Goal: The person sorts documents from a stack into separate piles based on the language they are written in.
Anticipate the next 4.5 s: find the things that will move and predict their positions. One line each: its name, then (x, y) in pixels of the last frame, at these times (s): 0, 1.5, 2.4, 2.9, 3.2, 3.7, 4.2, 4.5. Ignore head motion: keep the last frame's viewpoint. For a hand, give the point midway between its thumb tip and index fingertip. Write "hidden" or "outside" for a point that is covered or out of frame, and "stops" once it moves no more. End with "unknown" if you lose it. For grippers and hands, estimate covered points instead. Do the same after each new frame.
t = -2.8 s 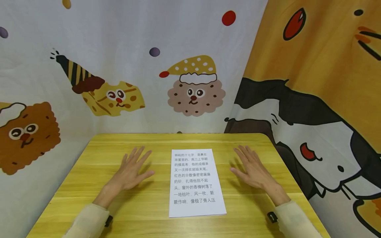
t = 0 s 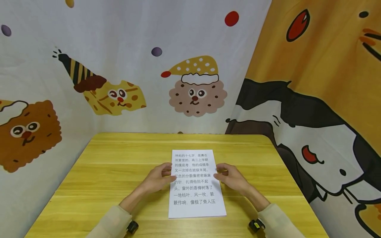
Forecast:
white sheet with Chinese text: (195, 180) (196, 180) (186, 177) (173, 177) (164, 178) (152, 178) (143, 176) (140, 177)
left hand: (175, 172) (176, 170) (164, 166) (151, 166) (144, 166) (131, 167) (122, 166) (118, 167)
right hand: (216, 172) (216, 169) (208, 167) (194, 166) (185, 167) (175, 167) (167, 166) (163, 168)

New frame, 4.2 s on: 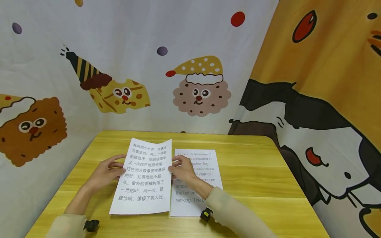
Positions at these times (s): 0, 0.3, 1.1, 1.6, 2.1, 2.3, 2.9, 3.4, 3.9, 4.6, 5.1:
white sheet with Chinese text: (146, 175) (143, 175) (139, 177) stops
left hand: (126, 164) (122, 164) (118, 166) (117, 168) (119, 165) (127, 164) (155, 163) (170, 167) (177, 171) stops
right hand: (170, 165) (166, 167) (163, 169) (163, 169) (165, 169) (169, 169) (191, 169) (210, 170) (219, 173) stops

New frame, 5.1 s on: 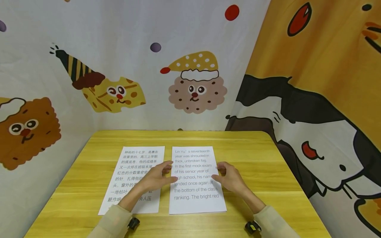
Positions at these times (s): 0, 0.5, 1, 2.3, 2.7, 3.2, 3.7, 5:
white sheet with English text: (195, 177) (196, 177) (195, 177) (205, 171) (214, 168) (226, 167) (238, 166) (247, 173)
left hand: (176, 171) (175, 167) (175, 170) (183, 163) (191, 160) (204, 160) (215, 161) (226, 168)
right hand: (216, 172) (217, 167) (217, 169) (228, 162) (237, 161) (249, 161) (260, 161) (270, 167)

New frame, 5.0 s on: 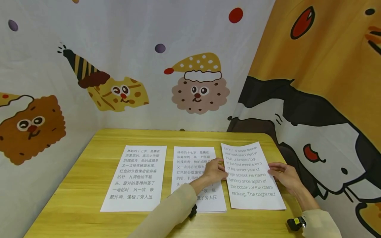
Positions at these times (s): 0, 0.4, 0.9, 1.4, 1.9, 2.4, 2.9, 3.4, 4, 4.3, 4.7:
left hand: (227, 168) (228, 169) (227, 169) (228, 167) (221, 167) (200, 164) (180, 167) (176, 171) (176, 172) (177, 171) (176, 168)
right hand: (271, 168) (271, 169) (274, 170) (267, 166) (251, 164) (235, 168) (224, 172) (220, 174) stops

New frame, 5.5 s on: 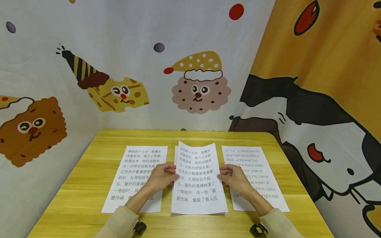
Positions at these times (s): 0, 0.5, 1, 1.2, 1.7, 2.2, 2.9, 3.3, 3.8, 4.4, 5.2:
white sheet with Chinese text: (198, 177) (197, 175) (197, 172) (196, 171) (194, 170) (188, 170) (175, 171) (166, 173) (154, 174) (143, 173) (138, 175)
left hand: (179, 174) (178, 172) (177, 170) (176, 169) (172, 168) (166, 168) (153, 167) (143, 169) (130, 172) (118, 171) (114, 171)
right hand: (219, 173) (220, 173) (220, 172) (220, 172) (218, 170) (213, 170) (198, 171) (189, 172) (177, 173) (166, 171) (161, 173)

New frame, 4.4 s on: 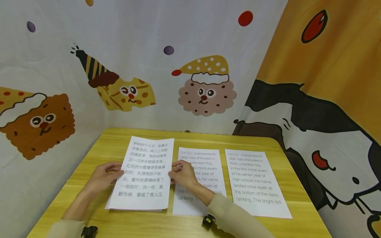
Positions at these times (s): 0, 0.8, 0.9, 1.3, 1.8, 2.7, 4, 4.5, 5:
left hand: (123, 169) (119, 169) (119, 169) (120, 170) (120, 170) (125, 165) (178, 168) (181, 171) (181, 173)
right hand: (170, 171) (165, 173) (165, 173) (165, 174) (165, 174) (174, 171) (220, 171) (222, 173) (222, 176)

